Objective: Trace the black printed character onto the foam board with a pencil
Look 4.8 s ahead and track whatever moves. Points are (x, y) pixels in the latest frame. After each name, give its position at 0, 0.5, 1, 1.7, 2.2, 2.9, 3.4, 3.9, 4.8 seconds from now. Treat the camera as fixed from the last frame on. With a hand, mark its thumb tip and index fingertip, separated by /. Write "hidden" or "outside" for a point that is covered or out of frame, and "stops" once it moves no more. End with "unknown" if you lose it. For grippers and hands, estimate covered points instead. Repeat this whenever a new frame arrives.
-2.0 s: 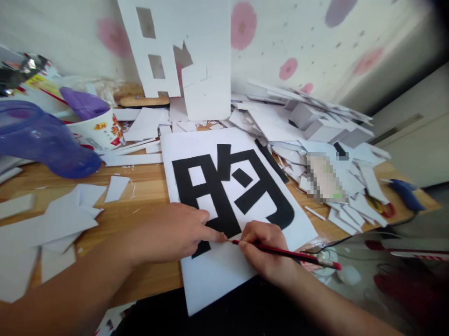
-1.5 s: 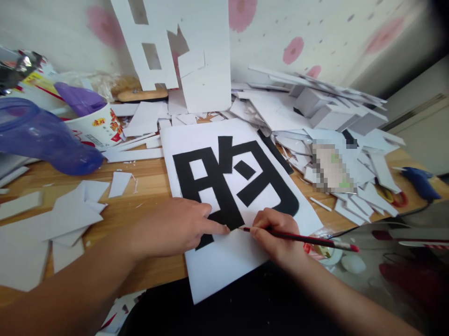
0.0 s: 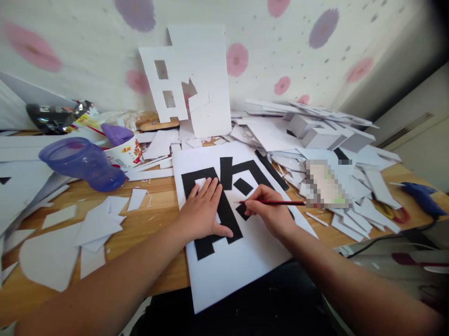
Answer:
red and black pencil: (272, 203) (255, 195) (257, 200) (256, 211) (260, 222) (266, 237) (275, 253) (289, 278) (299, 169)
left hand: (233, 236)/(220, 185) (232, 236)/(222, 186) (233, 235)/(224, 188) (233, 236)/(226, 190) (232, 235)/(225, 200) (233, 234)/(226, 199) (234, 233)/(226, 198) (234, 232)/(226, 198) (232, 237)/(222, 187)
right hand: (245, 202)/(251, 205) (233, 193)/(237, 196) (234, 195)/(237, 199) (235, 204)/(238, 208) (238, 209)/(243, 215) (242, 221)/(248, 229) (247, 233)/(251, 240) (256, 251)/(260, 260) (253, 174)/(267, 181)

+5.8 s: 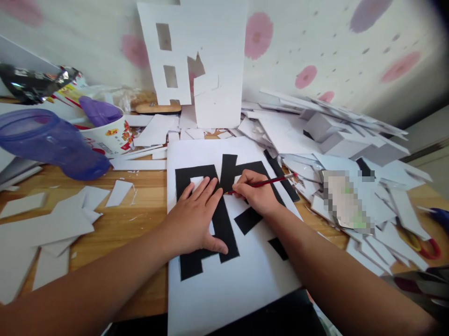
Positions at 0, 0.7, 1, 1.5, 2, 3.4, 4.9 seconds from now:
red and black pencil: (261, 184) (265, 182) (269, 182) (269, 182) (268, 178) (270, 177) (275, 175)
right hand: (234, 186)/(241, 192) (241, 187)/(248, 192) (245, 188)/(251, 192) (245, 187)/(252, 191) (246, 186)/(254, 189) (248, 182)/(254, 185) (255, 187)/(265, 187)

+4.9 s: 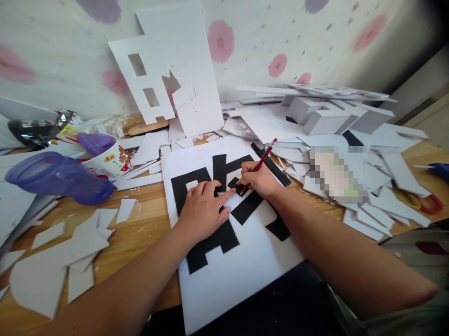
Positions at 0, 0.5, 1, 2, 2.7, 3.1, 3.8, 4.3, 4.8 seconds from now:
red and black pencil: (259, 165) (259, 165) (261, 164) (271, 175) (277, 173) (278, 171) (279, 168) (268, 157) (273, 162)
left hand: (226, 206)/(234, 191) (225, 206)/(237, 195) (224, 204)/(237, 194) (225, 206)/(239, 198) (225, 206)/(240, 197) (224, 206)/(239, 197) (231, 200)/(237, 200) (233, 201)/(238, 195) (233, 203)/(240, 195)
right hand: (243, 180)/(252, 178) (244, 181)/(253, 179) (244, 174)/(254, 173) (251, 179)/(261, 185) (260, 174)/(267, 179) (262, 171)/(269, 176) (261, 159)/(267, 171) (245, 161)/(252, 165) (248, 166)/(256, 170)

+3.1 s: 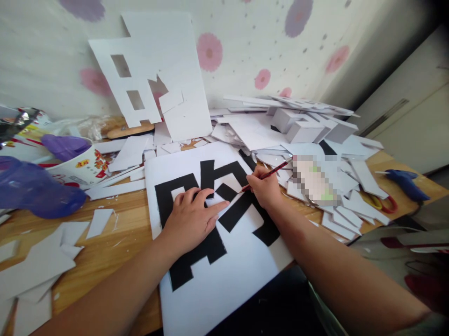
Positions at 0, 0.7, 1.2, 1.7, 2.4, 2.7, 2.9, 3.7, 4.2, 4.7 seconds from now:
red and black pencil: (264, 177) (265, 174) (255, 164) (259, 169) (256, 174) (259, 172) (260, 170) (261, 167) (258, 167) (249, 177)
left hand: (212, 213)/(227, 204) (219, 208)/(225, 207) (221, 208)/(226, 201) (220, 210)/(228, 201) (222, 211)/(232, 197) (223, 210)/(231, 198) (223, 210)/(232, 197) (223, 210)/(231, 197) (221, 215)/(229, 200) (226, 219)/(230, 200)
right hand: (249, 178)/(256, 182) (248, 166)/(254, 178) (233, 168)/(240, 172) (236, 173)/(244, 177) (232, 176)/(238, 180) (236, 177)/(242, 180) (238, 177)/(245, 180) (241, 179)/(250, 179) (236, 170)/(245, 174) (223, 181)/(233, 184)

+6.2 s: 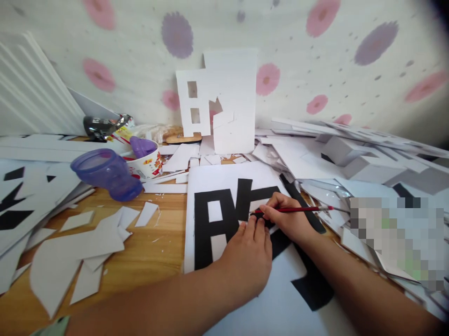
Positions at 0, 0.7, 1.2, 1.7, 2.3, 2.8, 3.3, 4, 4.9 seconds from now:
red and black pencil: (291, 210) (291, 209) (292, 209) (293, 207) (292, 206) (294, 206) (294, 210) (308, 204) (314, 201)
left hand: (266, 252)/(268, 230) (267, 252)/(268, 230) (267, 253)/(268, 230) (267, 253)/(269, 231) (267, 255)/(269, 230) (264, 259)/(266, 229) (261, 257)/(266, 229) (257, 260)/(266, 229) (253, 263)/(270, 231)
right hand: (261, 205)/(272, 213) (261, 205)/(271, 212) (260, 206)/(271, 212) (260, 202)/(271, 209) (259, 198)/(270, 206) (261, 199)/(271, 207) (264, 199)/(274, 208) (276, 195)/(285, 204) (283, 193)/(290, 200)

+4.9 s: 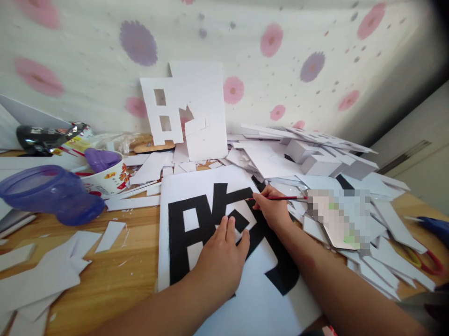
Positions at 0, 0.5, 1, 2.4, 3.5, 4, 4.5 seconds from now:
red and black pencil: (279, 198) (279, 199) (280, 199) (283, 196) (288, 215) stops
left hand: (231, 266)/(246, 232) (235, 265)/(247, 231) (235, 267)/(248, 233) (234, 265)/(251, 234) (234, 256)/(251, 233) (233, 256)/(251, 233) (236, 261)/(251, 233)
right hand: (254, 194)/(261, 200) (255, 192)/(264, 199) (256, 196)/(263, 200) (260, 201)/(268, 203) (262, 208)/(270, 215) (267, 212)/(275, 219) (267, 213)/(275, 220)

